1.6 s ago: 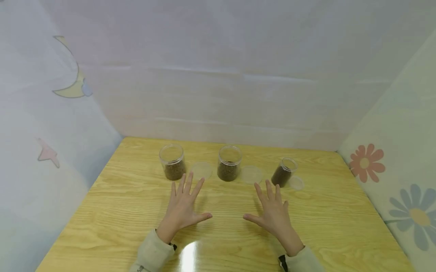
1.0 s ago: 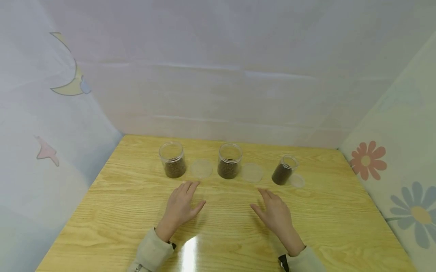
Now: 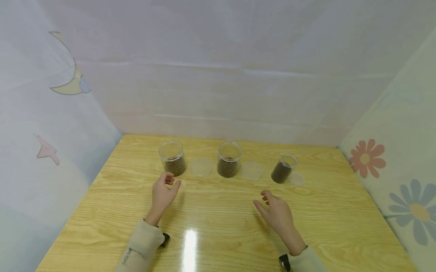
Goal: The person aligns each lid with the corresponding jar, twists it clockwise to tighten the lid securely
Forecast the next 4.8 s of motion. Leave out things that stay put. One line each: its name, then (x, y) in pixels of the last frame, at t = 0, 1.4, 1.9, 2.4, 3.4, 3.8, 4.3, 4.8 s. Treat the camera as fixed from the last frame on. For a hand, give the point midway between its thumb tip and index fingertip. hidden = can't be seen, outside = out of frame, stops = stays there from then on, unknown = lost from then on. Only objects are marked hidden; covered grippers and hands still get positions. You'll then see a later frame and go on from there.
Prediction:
wide clear jar of coffee beans: (173, 159) (173, 159) (173, 158) (173, 159) (182, 169) (186, 176) (193, 184) (202, 190)
left hand: (181, 179) (170, 161) (173, 158) (174, 158) (182, 168) (186, 176) (195, 184) (204, 190)

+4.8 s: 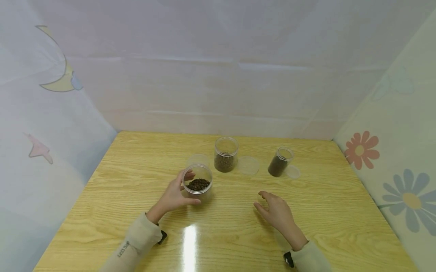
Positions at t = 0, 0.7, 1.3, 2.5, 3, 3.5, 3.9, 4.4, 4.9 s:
wide clear jar of coffee beans: (198, 185) (213, 197) stops
left hand: (201, 185) (216, 197) (218, 200) stops
right hand: (261, 200) (258, 197) (247, 189) (213, 175) (204, 175) (200, 171) (200, 170) (196, 171) (195, 171)

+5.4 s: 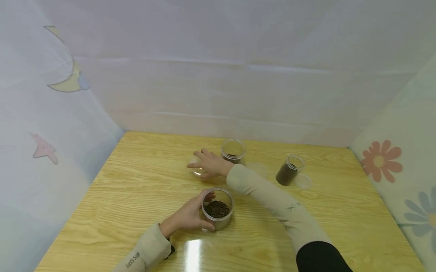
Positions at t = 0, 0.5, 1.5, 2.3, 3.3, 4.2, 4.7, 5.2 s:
wide clear jar of coffee beans: (217, 209) (218, 209) (217, 209) (216, 209) (218, 208) (221, 205) (223, 204) (225, 205)
large translucent round lid: (200, 167) (204, 158) (222, 156) (230, 168) (242, 194) (246, 204) stops
left hand: (220, 210) (220, 210) (220, 210) (219, 210) (221, 209) (224, 206) (225, 205) (229, 205)
right hand: (197, 173) (201, 160) (221, 155) (229, 172) (242, 194) (242, 206) stops

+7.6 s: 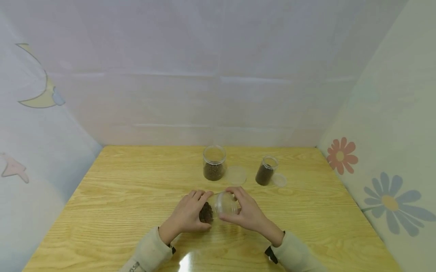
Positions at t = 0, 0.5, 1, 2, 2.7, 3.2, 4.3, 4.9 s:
right hand: (226, 204) (227, 204) (227, 209) (229, 214) (229, 207) (229, 213) (227, 206) (226, 213)

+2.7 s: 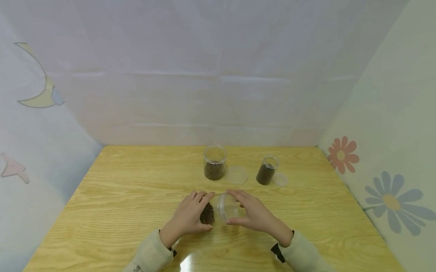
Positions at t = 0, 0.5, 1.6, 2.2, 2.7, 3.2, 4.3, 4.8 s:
right hand: (230, 207) (230, 213) (228, 206) (227, 213) (226, 209) (227, 215) stops

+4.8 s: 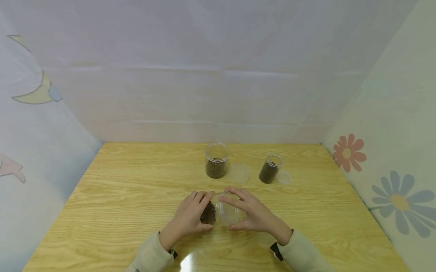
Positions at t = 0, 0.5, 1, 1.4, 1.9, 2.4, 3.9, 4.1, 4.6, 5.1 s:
wide clear jar of coffee beans: (215, 211) (216, 211) (217, 211) (216, 210) (215, 208) (207, 201) (173, 173) (171, 169) (169, 162) (169, 163)
large translucent round lid: (230, 209) (230, 209) (232, 208) (231, 208) (227, 204) (211, 194) (170, 163) (169, 161) (166, 155) (167, 156)
left hand: (219, 212) (219, 211) (220, 211) (220, 211) (218, 210) (209, 203) (175, 174) (173, 171) (172, 164) (172, 165)
right hand: (229, 216) (230, 214) (230, 215) (231, 214) (235, 207) (244, 203) (249, 214) stops

